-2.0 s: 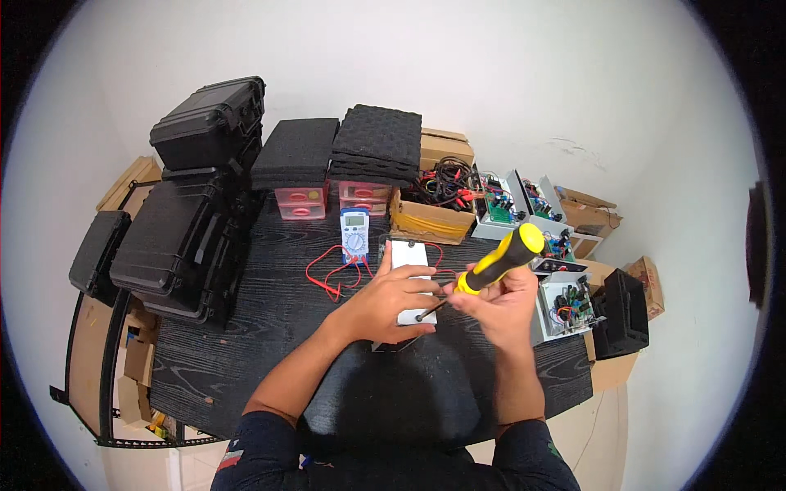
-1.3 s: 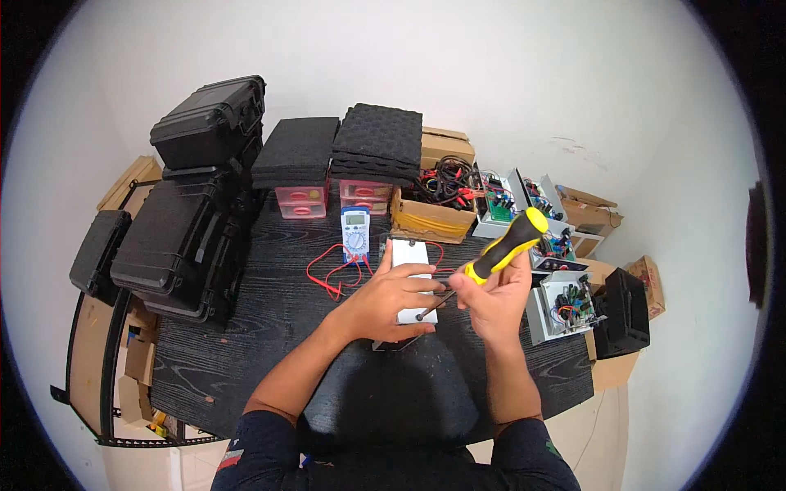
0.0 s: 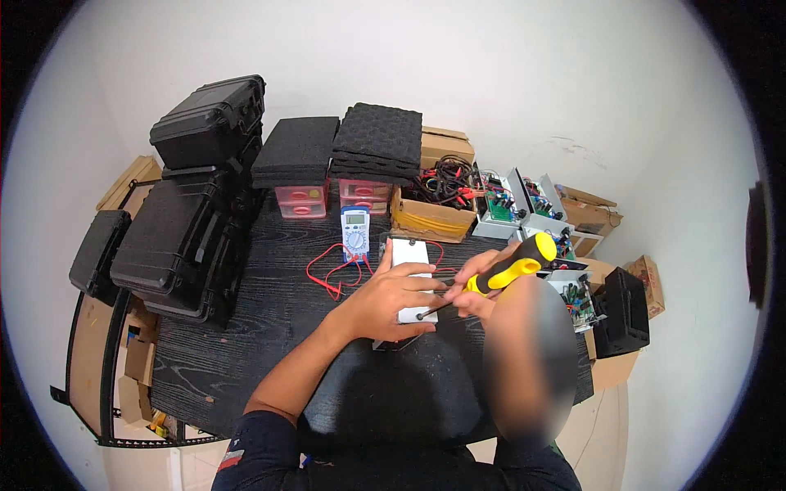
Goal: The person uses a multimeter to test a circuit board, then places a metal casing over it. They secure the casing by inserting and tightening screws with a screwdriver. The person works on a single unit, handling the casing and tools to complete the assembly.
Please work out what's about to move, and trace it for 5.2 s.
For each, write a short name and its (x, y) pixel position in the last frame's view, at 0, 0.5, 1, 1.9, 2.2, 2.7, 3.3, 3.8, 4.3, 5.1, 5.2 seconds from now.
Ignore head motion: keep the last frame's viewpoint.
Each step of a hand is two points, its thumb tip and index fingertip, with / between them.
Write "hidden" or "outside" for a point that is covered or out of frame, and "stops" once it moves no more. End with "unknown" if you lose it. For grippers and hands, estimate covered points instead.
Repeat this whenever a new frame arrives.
yellow and black screwdriver: (495, 277) (494, 279) (491, 262) (468, 197) (463, 201) (465, 191) (461, 192) (461, 194) (461, 197) (447, 186) (444, 184)
right hand: (457, 302)/(474, 256) (472, 292)/(475, 256) (472, 276)/(486, 248) (459, 198)/(459, 176) (448, 204)/(447, 181) (442, 190)/(453, 176) (448, 199)/(448, 183) (450, 206)/(454, 181) (440, 211)/(451, 181) (436, 195)/(439, 186) (435, 195)/(442, 185)

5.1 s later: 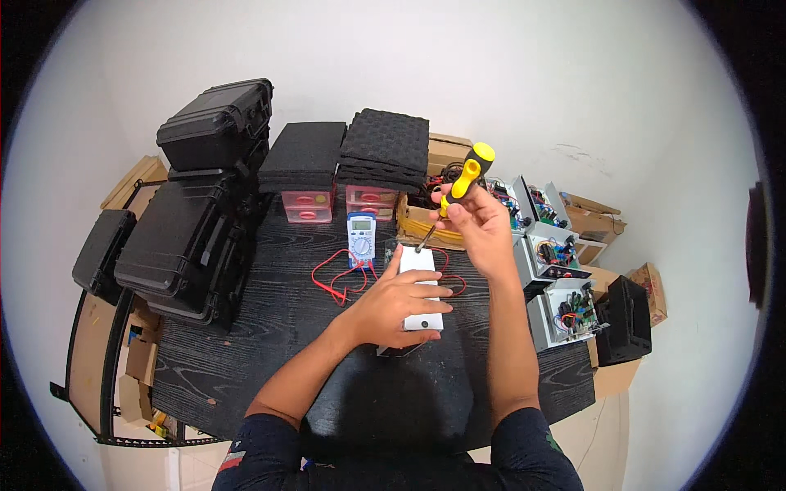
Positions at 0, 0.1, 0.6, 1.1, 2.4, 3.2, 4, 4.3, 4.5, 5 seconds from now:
yellow and black screwdriver: (454, 194) (453, 192) (463, 203) (463, 201) (465, 202) (453, 272) (443, 281) stops
white metal-cased unit: (416, 300) (416, 300) (416, 300) (415, 299) (415, 300) (414, 299) (405, 301) (384, 302) (373, 301) (372, 320)
right hand: (444, 203)/(446, 194) (443, 203)/(450, 193) (442, 217)/(455, 191) (452, 205)/(453, 187) (452, 209)/(451, 196) (443, 273)/(454, 258) (441, 286)/(443, 269) (409, 322)/(414, 307) (400, 327)/(395, 320) (417, 336)/(412, 320)

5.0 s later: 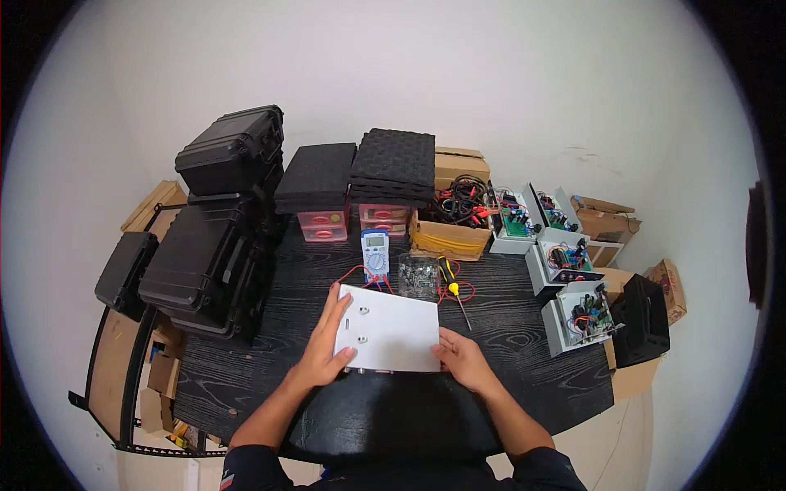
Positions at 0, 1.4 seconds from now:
white metal-cased unit: (387, 331) (487, 363)
left hand: (357, 348)/(346, 294) (459, 401)/(455, 340)
right hand: (431, 346)/(427, 331) (517, 374)/(529, 355)

